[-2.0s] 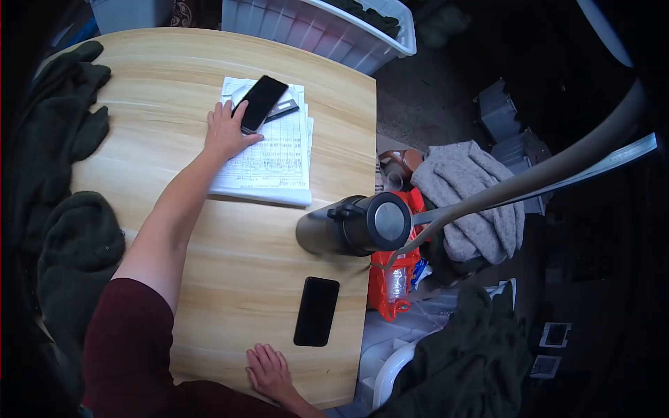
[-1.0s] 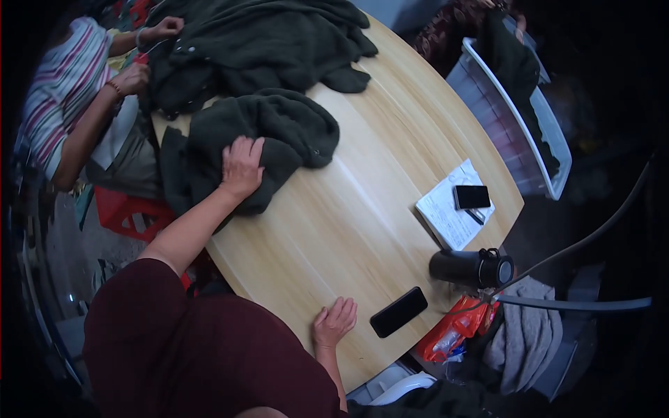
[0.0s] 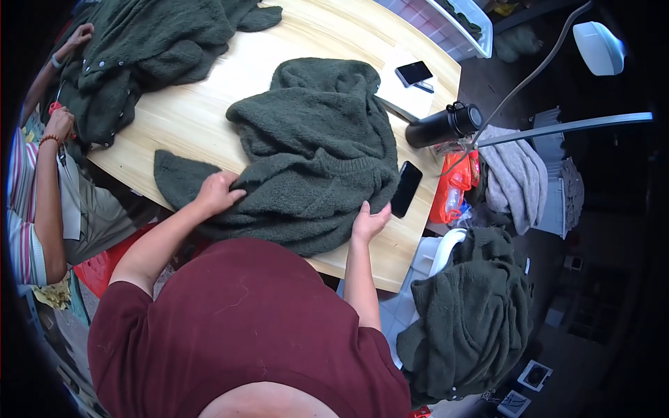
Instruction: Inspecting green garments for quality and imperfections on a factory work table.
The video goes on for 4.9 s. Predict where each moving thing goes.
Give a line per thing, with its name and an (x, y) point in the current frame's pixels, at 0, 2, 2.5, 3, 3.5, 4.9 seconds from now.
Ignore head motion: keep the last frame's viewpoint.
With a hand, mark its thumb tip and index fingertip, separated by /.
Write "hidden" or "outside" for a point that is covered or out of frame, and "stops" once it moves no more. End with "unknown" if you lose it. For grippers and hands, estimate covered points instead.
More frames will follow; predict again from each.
dark green knit cardigan: (308, 162) (301, 167) (274, 181) (275, 166) (263, 186) (266, 173)
left hand: (241, 192)/(238, 185) (167, 27)/(150, 20) (212, 173)/(214, 168) (236, 187)/(241, 182) (285, 189)/(286, 183) (287, 207)/(291, 201)
right hand: (370, 204)/(389, 200) (443, 212)/(445, 211) (373, 203)/(381, 206) (351, 202)/(352, 192) (357, 220)/(359, 209) (304, 213)/(299, 205)

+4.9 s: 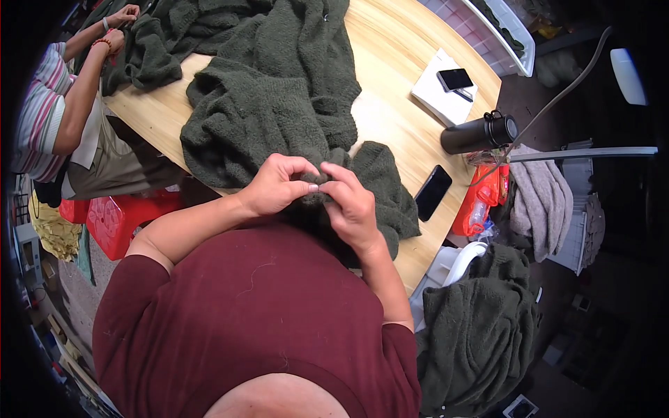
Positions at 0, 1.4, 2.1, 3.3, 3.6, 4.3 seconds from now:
dark green knit cardigan: (298, 152) (292, 150) (266, 134) (283, 147) stops
left hand: (313, 188)/(318, 182) (321, 188)/(325, 181) (325, 191)/(324, 186) (335, 186)/(335, 189) (331, 187)/(332, 192) (321, 191)/(327, 185)
right hand: (329, 196)/(326, 187) (339, 188)/(344, 159) (334, 187)/(334, 187) (349, 215)/(349, 210) (336, 203)/(338, 197) (330, 195)/(338, 184)

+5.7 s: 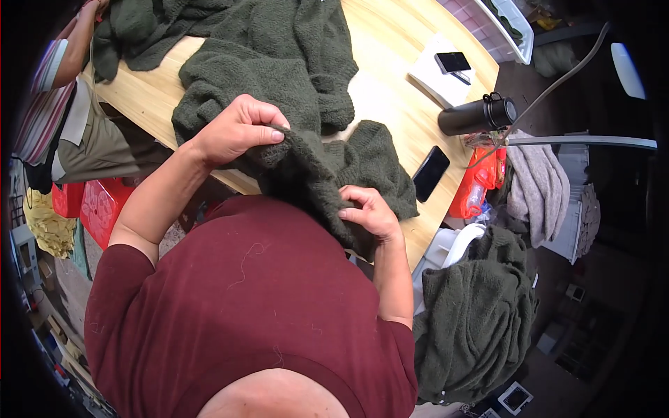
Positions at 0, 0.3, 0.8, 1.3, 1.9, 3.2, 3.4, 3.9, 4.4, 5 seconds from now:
dark green knit cardigan: (303, 152) (309, 156) (308, 155) (300, 154) (315, 192) (318, 197) (313, 193) (335, 192) (352, 201) (322, 200)
left hand: (283, 135)/(283, 139) (273, 152)/(272, 149) (296, 149)/(292, 149) (323, 167)/(320, 169) (316, 170)/(317, 168) (314, 168)/(318, 165) (310, 165)/(316, 164) (326, 164)/(329, 159) (326, 177)/(324, 173) (323, 190)/(321, 186)
right hand: (339, 214)/(339, 206) (361, 204)/(366, 193) (391, 185)/(397, 176) (330, 177)/(329, 172) (324, 175)/(325, 169) (324, 177)/(321, 173) (326, 172)/(326, 170) (386, 191)/(388, 185) (399, 196)/(398, 190) (333, 185)/(334, 184)

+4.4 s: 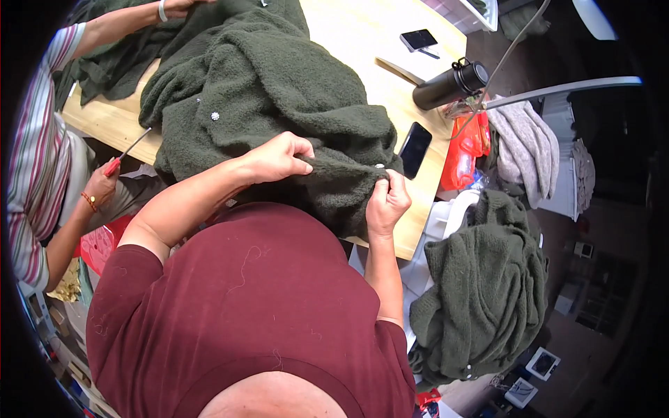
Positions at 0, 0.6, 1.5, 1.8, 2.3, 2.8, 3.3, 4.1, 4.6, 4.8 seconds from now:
dark green knit cardigan: (340, 188) (305, 188) (313, 178) (309, 175) (349, 172) (349, 175) (347, 169) (312, 188) stops
left hand: (309, 169)/(307, 166) (308, 181)/(306, 178) (306, 150)/(303, 150) (289, 127)/(287, 126) (331, 127)/(328, 130) (357, 161)/(351, 165) (351, 156)/(347, 158) (327, 153)/(326, 160) (315, 166)/(318, 159) (311, 168)/(313, 162)
right hand: (385, 176)/(383, 170) (318, 174)/(318, 173) (344, 181)/(356, 161) (353, 200)/(355, 185) (392, 188)/(393, 178) (354, 171)/(350, 162) (351, 164)/(346, 157) (332, 174)/(329, 166) (330, 167)/(325, 161) (327, 169)/(321, 161)

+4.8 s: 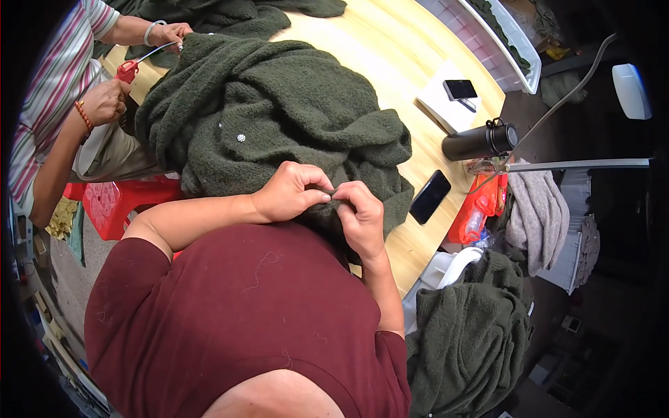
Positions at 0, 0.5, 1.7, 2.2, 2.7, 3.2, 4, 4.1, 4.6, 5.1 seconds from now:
dark green knit cardigan: (324, 216) (317, 212) (322, 199) (460, 193) (529, 390) (474, 337) stops
black smartphone with red wallpaper: (430, 196) (430, 196) (430, 196) (430, 196) (430, 196) (430, 196) (432, 193) (433, 193) (420, 199) (415, 211)
left hand: (326, 198)/(330, 193) (325, 188)/(325, 185) (334, 211)/(359, 183) (601, 236)/(599, 221) unknown
right hand: (341, 203)/(337, 194) (338, 198)/(336, 191) (345, 204)/(346, 199) (369, 265)/(377, 263) (368, 294)/(372, 294) (377, 272)/(378, 270) (417, 188)/(439, 201) (417, 188)/(441, 200) (407, 192)/(428, 203) (389, 212)/(416, 215)

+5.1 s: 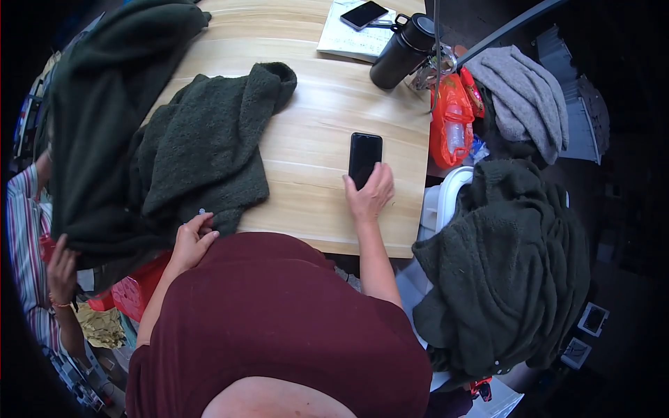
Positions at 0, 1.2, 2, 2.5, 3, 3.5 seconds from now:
dark green knit cardigan: (209, 146) (209, 146) (209, 146) (181, 164) (178, 179) (145, 247)
left hand: (215, 234)/(211, 215) (220, 212)/(214, 185) (220, 210)/(214, 184) (274, 215)/(265, 213) (275, 237)/(260, 231) (238, 192)/(246, 182)
right hand: (347, 177)/(378, 165) (310, 201)/(319, 183) (328, 169)/(346, 153) (271, 149)/(262, 152) (275, 162)/(277, 157) (239, 203)/(229, 166)

